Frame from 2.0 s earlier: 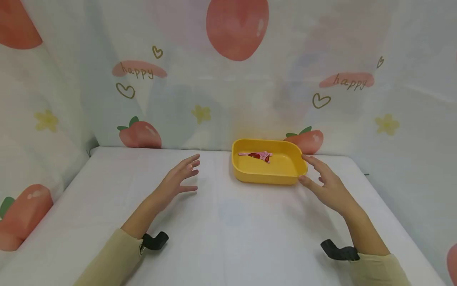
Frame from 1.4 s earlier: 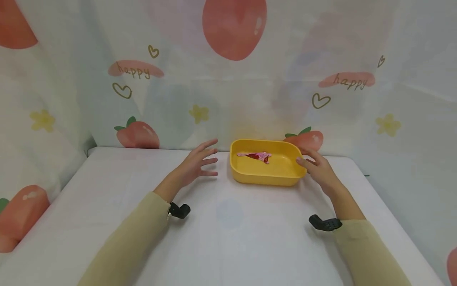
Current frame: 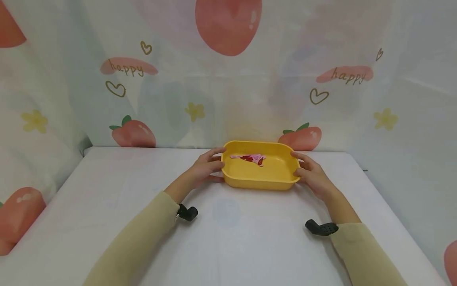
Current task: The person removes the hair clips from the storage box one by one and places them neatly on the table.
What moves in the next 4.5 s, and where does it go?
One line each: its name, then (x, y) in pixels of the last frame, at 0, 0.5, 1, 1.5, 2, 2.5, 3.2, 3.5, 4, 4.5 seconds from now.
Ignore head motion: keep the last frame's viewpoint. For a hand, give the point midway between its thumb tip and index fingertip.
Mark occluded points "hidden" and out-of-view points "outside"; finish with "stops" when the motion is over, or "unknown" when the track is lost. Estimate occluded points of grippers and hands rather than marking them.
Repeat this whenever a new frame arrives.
yellow plastic storage box: (260, 165) (253, 173) (245, 181) (239, 189) (234, 195) (231, 200) stops
red hair clip: (260, 162) (260, 162) (260, 162) (260, 162) (260, 162) (260, 162) (260, 162) (260, 162) (232, 195) (236, 191)
left hand: (233, 157) (226, 164) (216, 173) (209, 181) (204, 188) (201, 193) stops
right hand: (300, 162) (294, 170) (287, 178) (281, 185) (277, 192) (275, 197) (246, 184) (243, 196) (241, 198) (243, 190)

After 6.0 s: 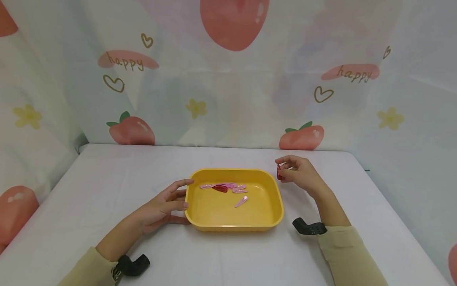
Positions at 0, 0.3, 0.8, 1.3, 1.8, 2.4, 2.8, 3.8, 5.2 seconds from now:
red hair clip: (279, 172) (280, 176) (279, 181) stops
pink hair clip: (241, 202) (241, 202) (241, 202) (241, 202) (241, 202) (241, 202) (240, 202) (237, 197) (272, 168)
right hand: (285, 166) (286, 171) (286, 176) (286, 175) (278, 167) (250, 188) (245, 201) (244, 198) (277, 167)

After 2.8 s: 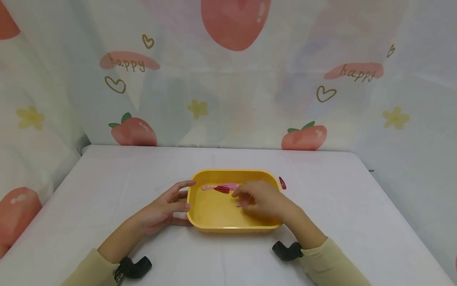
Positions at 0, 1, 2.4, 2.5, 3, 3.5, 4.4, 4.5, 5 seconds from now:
pink hair clip: (242, 203) (239, 199) (274, 169) (278, 168) (286, 168) (288, 173) (286, 179) stops
right hand: (247, 202) (246, 199) (279, 168) (282, 166) (291, 165) (294, 167) (292, 175) stops

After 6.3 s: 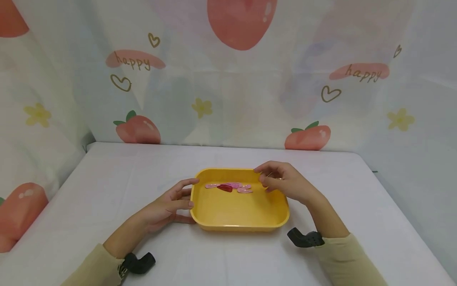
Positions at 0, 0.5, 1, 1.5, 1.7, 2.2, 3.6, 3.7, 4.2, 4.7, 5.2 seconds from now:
pink hair clip: (245, 191) (245, 191) (244, 195) (243, 200) (244, 200) (242, 197) (269, 169) (272, 167) (287, 165) (294, 172) (294, 179)
right hand: (265, 176) (253, 185) (248, 192) (248, 199) (249, 198) (247, 195) (274, 166) (277, 165) (292, 162) (299, 168) (298, 174)

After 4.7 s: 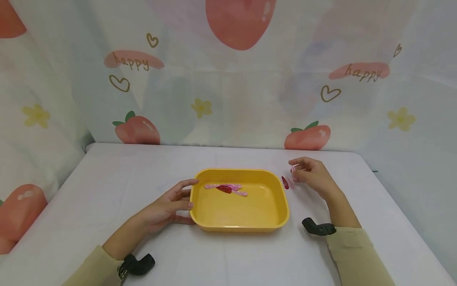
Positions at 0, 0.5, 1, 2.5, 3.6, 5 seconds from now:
pink hair clip: (293, 172) (293, 179) stops
right hand: (299, 168) (298, 174) (299, 176) (250, 180) (246, 197) (248, 180)

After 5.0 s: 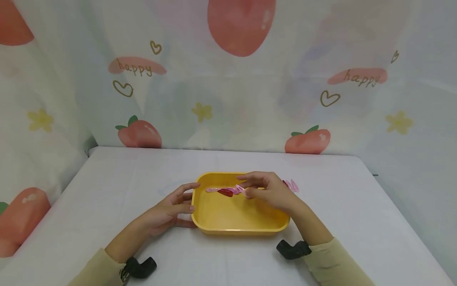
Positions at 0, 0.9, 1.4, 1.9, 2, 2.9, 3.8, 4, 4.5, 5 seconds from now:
pink hair clip: (241, 189) (279, 168) (294, 166) (299, 171) (300, 172) (299, 184) stops
right hand: (249, 184) (284, 164) (297, 160) (305, 166) (305, 167) (304, 179) (285, 166) (272, 168) (244, 181) (238, 193)

